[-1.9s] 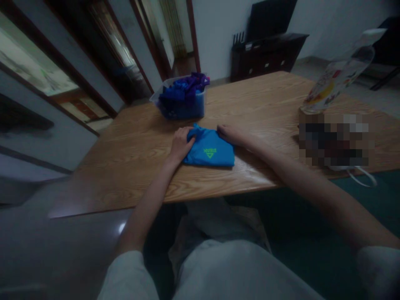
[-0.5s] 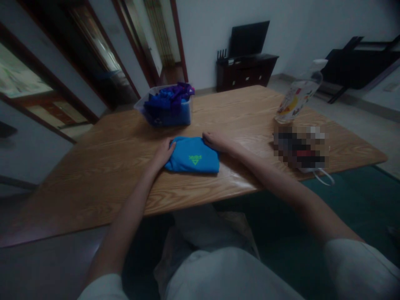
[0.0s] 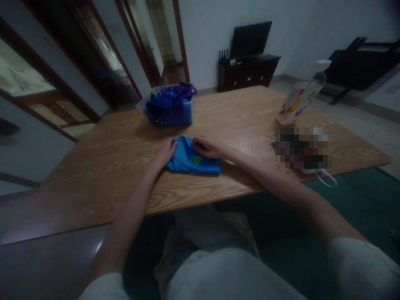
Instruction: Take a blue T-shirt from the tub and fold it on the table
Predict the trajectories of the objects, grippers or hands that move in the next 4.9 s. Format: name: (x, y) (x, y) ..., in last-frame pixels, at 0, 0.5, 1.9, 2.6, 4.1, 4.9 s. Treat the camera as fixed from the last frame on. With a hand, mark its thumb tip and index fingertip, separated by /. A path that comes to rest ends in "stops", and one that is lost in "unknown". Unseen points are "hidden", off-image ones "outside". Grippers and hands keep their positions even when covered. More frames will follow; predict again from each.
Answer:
left hand: (177, 142)/(178, 142) (177, 142)/(178, 141) (178, 142)/(179, 141) (182, 142)/(180, 137) (192, 146)/(193, 140) (181, 142)/(180, 139)
right hand: (194, 148)/(192, 149) (202, 137)/(200, 137) (193, 155)/(187, 150) (208, 141)/(204, 138) (207, 141)/(204, 140) (206, 141)/(204, 141)

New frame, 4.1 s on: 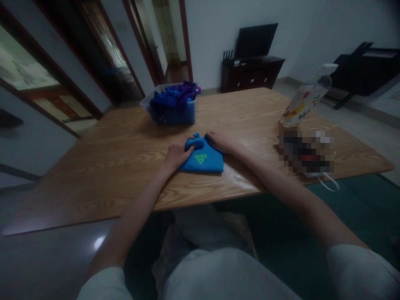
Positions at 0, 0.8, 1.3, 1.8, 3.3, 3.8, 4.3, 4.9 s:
blue T-shirt with green logo: (201, 156) (197, 155) (202, 157) (199, 154) (193, 157) (197, 154) (197, 153) (193, 157)
left hand: (194, 146)/(195, 139) (183, 141)/(182, 137) (196, 151)/(200, 143) (187, 142)/(185, 133) (181, 141)/(181, 141) stops
right hand: (209, 140)/(206, 140) (208, 141)/(206, 141) (208, 141)/(206, 141) (208, 141)/(206, 140) (191, 157)/(190, 158) (209, 139)/(207, 138) (208, 139)/(207, 139) (195, 153)/(193, 153)

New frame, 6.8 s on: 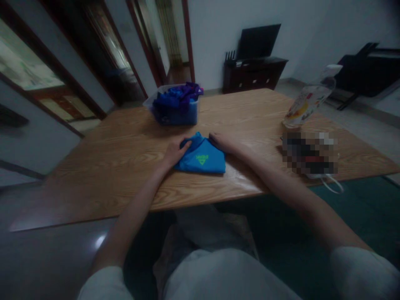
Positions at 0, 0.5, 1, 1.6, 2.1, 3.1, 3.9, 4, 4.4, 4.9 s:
left hand: (192, 143)/(193, 141) (194, 144)/(195, 139) (183, 142)/(184, 140) (189, 143)/(188, 137) (199, 153)/(205, 146) (184, 142)/(184, 140) stops
right hand: (209, 140)/(209, 140) (209, 140)/(210, 141) (209, 140)/(209, 141) (208, 140)/(209, 140) (209, 140)/(209, 141) (209, 140)/(209, 141) (190, 159)/(191, 160) (194, 150)/(194, 151) (210, 138)/(210, 140) (209, 138)/(210, 140)

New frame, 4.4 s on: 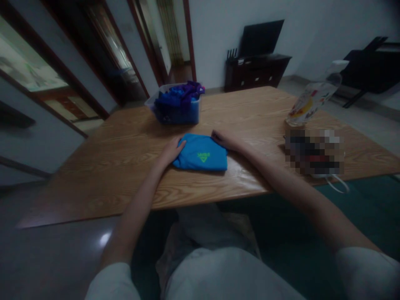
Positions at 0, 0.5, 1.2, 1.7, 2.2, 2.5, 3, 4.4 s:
left hand: (186, 141)/(186, 139) (186, 140)/(186, 139) (185, 141)/(186, 140) (186, 141)/(186, 139) (186, 141)/(186, 139) (186, 141)/(186, 139) (207, 156)/(212, 151) (192, 143)/(190, 136)
right hand: (212, 137)/(212, 139) (211, 137)/(212, 139) (193, 154)/(194, 155) (212, 139)/(209, 136) (210, 139)/(208, 138) (210, 138)/(208, 138) (211, 142)/(209, 139) (210, 139)/(208, 139)

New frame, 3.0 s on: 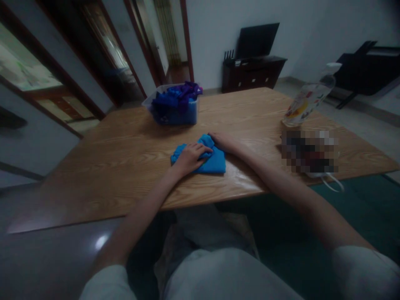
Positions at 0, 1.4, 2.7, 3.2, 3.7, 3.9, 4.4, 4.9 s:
blue T-shirt with green logo: (204, 157) (200, 155) (198, 155) (198, 155) (199, 155) (195, 158) (198, 156) (199, 155)
left hand: (206, 156)/(210, 152) (190, 144)/(188, 137) (183, 142)/(183, 141) stops
right hand: (210, 142)/(207, 140) (208, 139)/(207, 140) (208, 140)/(206, 141) (209, 140)/(206, 140) (206, 137)/(203, 138) (196, 150)/(194, 151) (206, 137)/(203, 136) (211, 139)/(207, 137)

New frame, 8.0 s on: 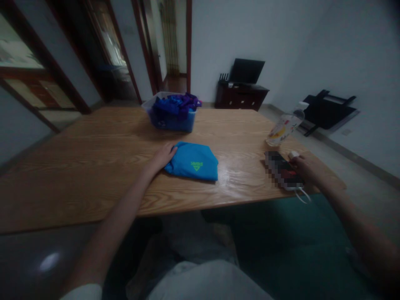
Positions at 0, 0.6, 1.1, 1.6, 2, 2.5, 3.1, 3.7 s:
white earbud case: hidden hidden (297, 154) (215, 193) (212, 194) (206, 194) (207, 190) (208, 191)
white earbud: hidden hidden hidden hidden hidden (204, 212) (207, 196) (208, 192)
left hand: (176, 148)/(176, 148) (177, 148)/(177, 148) (205, 163)/(205, 158) (217, 192)/(212, 194) (208, 193)/(210, 193) (204, 191)/(203, 195) (205, 190)/(204, 193) (207, 199)/(207, 185)

